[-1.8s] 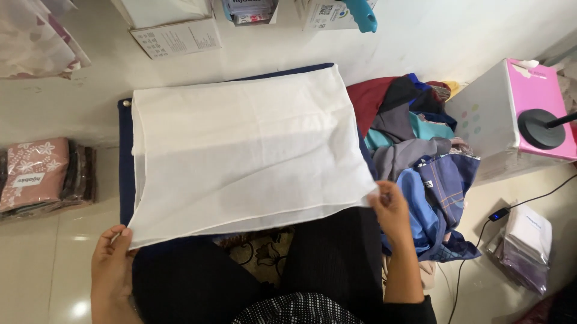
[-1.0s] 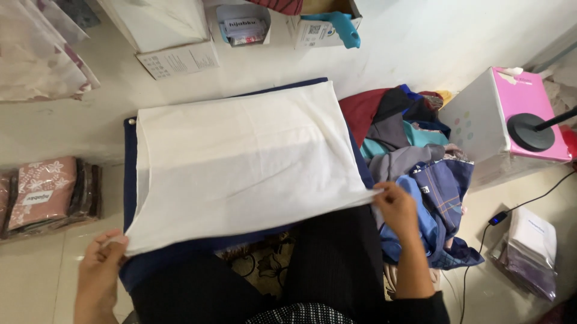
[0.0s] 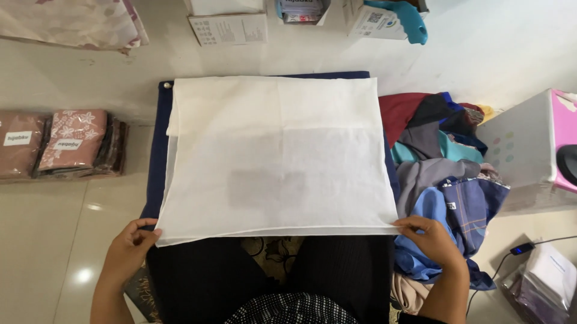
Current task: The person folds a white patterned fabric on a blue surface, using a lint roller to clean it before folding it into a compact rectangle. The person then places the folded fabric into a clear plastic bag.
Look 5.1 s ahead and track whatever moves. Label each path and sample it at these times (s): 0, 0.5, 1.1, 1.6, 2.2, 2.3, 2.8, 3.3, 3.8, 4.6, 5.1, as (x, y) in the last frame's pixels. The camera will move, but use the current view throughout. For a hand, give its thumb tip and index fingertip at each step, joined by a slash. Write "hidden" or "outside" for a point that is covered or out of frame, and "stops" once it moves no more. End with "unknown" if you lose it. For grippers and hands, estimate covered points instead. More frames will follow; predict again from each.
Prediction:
blue lint roller: (403, 14) (403, 14) (403, 14) (403, 14) (403, 14) (403, 14) outside (273, 131) (290, 154) (251, 180) (372, 171)
left hand: (157, 233)/(156, 225) (154, 207)/(141, 197) (173, 131)/(169, 138) (223, 125)/(220, 112) (174, 110)/(160, 103) (161, 109)/(141, 106) (184, 146)/(174, 128) (183, 143)/(183, 131) (199, 156)/(195, 138) (209, 170)/(206, 152) (212, 171)/(207, 151)
right hand: (401, 232)/(395, 225) (397, 203)/(395, 194) (354, 131)/(362, 118) (316, 128)/(321, 109) (351, 102)/(361, 91) (374, 102)/(377, 97) (404, 10)/outside (303, 138)/(289, 127) (316, 151)/(299, 149) (279, 178)/(260, 176) (400, 175)/(383, 168)

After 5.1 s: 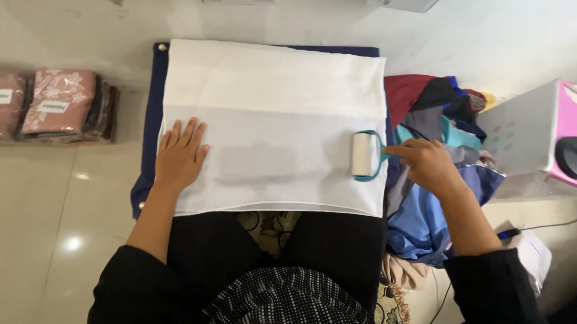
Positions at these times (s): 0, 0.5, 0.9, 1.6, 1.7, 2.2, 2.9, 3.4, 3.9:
white fabric: (273, 129) (273, 129) (273, 129) (276, 137) (275, 134) (267, 132) (273, 141) stops
blue lint roller: (373, 155) (464, 16) outside outside stops
left hand: (207, 147)/(203, 127) (206, 150)/(199, 126) (206, 152)/(199, 129) (161, 219)/(168, 210) (158, 215)/(161, 203) (131, 209)/(135, 207) (157, 125)/(145, 128) (170, 116)/(163, 119) (166, 121)/(157, 120)
right hand: (401, 160)/(384, 152) (476, 50)/(485, 15) outside (378, 220)/(369, 209) (379, 222)/(370, 208) (399, 201)/(397, 201) (403, 127)/(400, 126) (387, 137)/(388, 139) (386, 130)/(390, 137)

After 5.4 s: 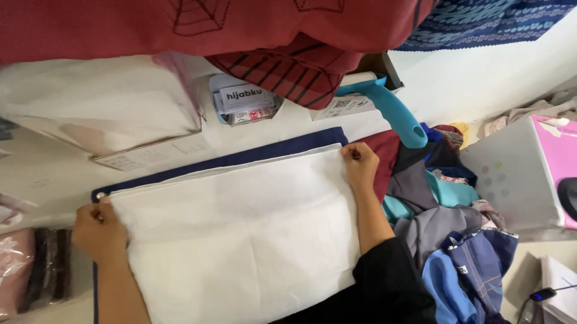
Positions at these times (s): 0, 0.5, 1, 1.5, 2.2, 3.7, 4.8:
white fabric: (242, 241) (246, 242) (277, 222) (280, 222) (279, 224) (268, 217) (250, 121)
left hand: (104, 200)/(100, 211) (115, 200)/(105, 207) (108, 209)/(106, 212) (105, 204)/(101, 209) (112, 206)/(111, 209) (105, 198)/(105, 199) unknown
right hand: (345, 155)/(344, 153) (340, 150)/(343, 149) (338, 144)/(341, 147) (341, 145)/(345, 148) (341, 146)/(346, 149) (338, 145)/(342, 147) outside

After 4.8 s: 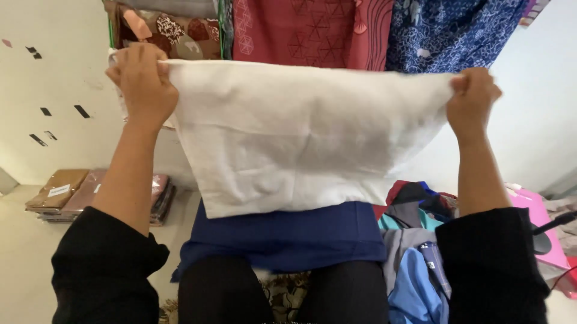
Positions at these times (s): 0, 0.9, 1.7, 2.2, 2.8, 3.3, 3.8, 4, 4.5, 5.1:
white fabric: (302, 135) (307, 143) (275, 222) (280, 230) (279, 240) stops
blue lint roller: (355, 130) (355, 130) (355, 130) (355, 130) (355, 130) (355, 130) (355, 130) (355, 130) (355, 130) (380, 151)
left hand: (159, 67)/(165, 61) (132, 41)/(136, 44) (187, 141)/(184, 138) (218, 167)/(215, 168) (268, 195)/(265, 181) (242, 194)/(237, 183) (244, 219)/(237, 206) (229, 222)/(227, 209) (199, 244)/(192, 234) (259, 208)/(259, 203)
right hand: (465, 88)/(461, 79) (522, 85)/(516, 90) (392, 156)/(394, 156) (356, 176)/(358, 179) (275, 196)/(281, 181) (334, 190)/(341, 181) (308, 224)/(312, 208) (344, 219)/(351, 208) (367, 123)/(374, 123) (389, 177)/(395, 167)

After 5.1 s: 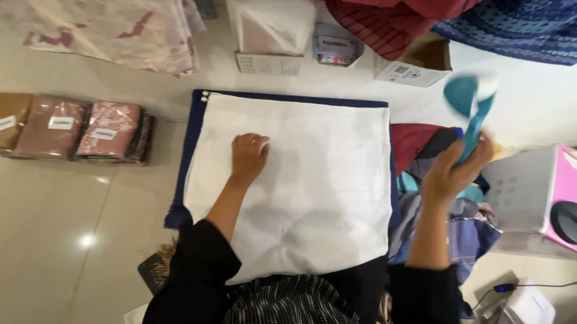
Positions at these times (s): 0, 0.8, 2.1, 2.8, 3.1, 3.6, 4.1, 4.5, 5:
blue lint roller: (472, 110) (384, 139) (261, 165) (375, 171) (379, 161) (316, 134) (404, 149) (422, 114) (438, 53)
left hand: (266, 146)/(267, 140) (309, 132)/(309, 130) (185, 165)/(183, 147) (226, 159)/(221, 143) (223, 154)/(218, 143) (249, 143)/(243, 128) (253, 143)/(246, 127) (250, 140)/(243, 127) (234, 161)/(227, 140)
right hand: (463, 143)/(478, 129) (384, 160)/(387, 152) (278, 173)/(274, 158) (393, 175)/(383, 166) (399, 171)/(392, 158) (333, 137)/(323, 129) (424, 152)/(413, 141) (443, 130)/(442, 110) (449, 68)/(461, 48)

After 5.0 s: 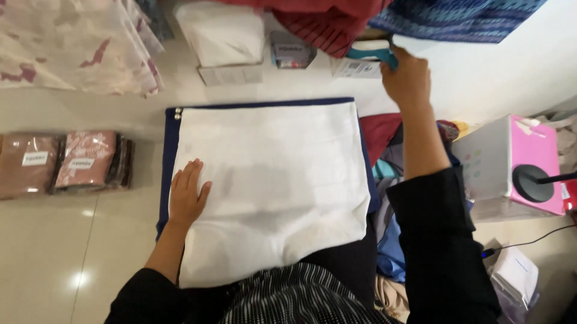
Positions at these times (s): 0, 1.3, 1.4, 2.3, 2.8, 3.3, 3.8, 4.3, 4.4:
white fabric: (270, 187) (274, 188) (274, 190) (267, 190) (267, 188) (268, 191) (265, 179) (269, 168) (269, 169)
blue lint roller: (375, 54) hidden hidden hidden hidden hidden (379, 75) stops
left hand: (210, 182)/(200, 163) (179, 277)/(178, 267) (180, 278)/(180, 271) (167, 293)/(170, 279) (154, 291)/(162, 275) (165, 292)/(175, 288) (157, 240)/(159, 237) (173, 167)/(173, 172) (174, 168)/(173, 172)
right hand: (387, 65)/(393, 47) (372, 213)/(375, 212) (370, 222)/(375, 221) (379, 273)/(378, 265) (390, 268)/(391, 273) (376, 282)/(369, 264) (395, 225)/(395, 230) (363, 149)/(363, 148) (360, 149)/(363, 149)

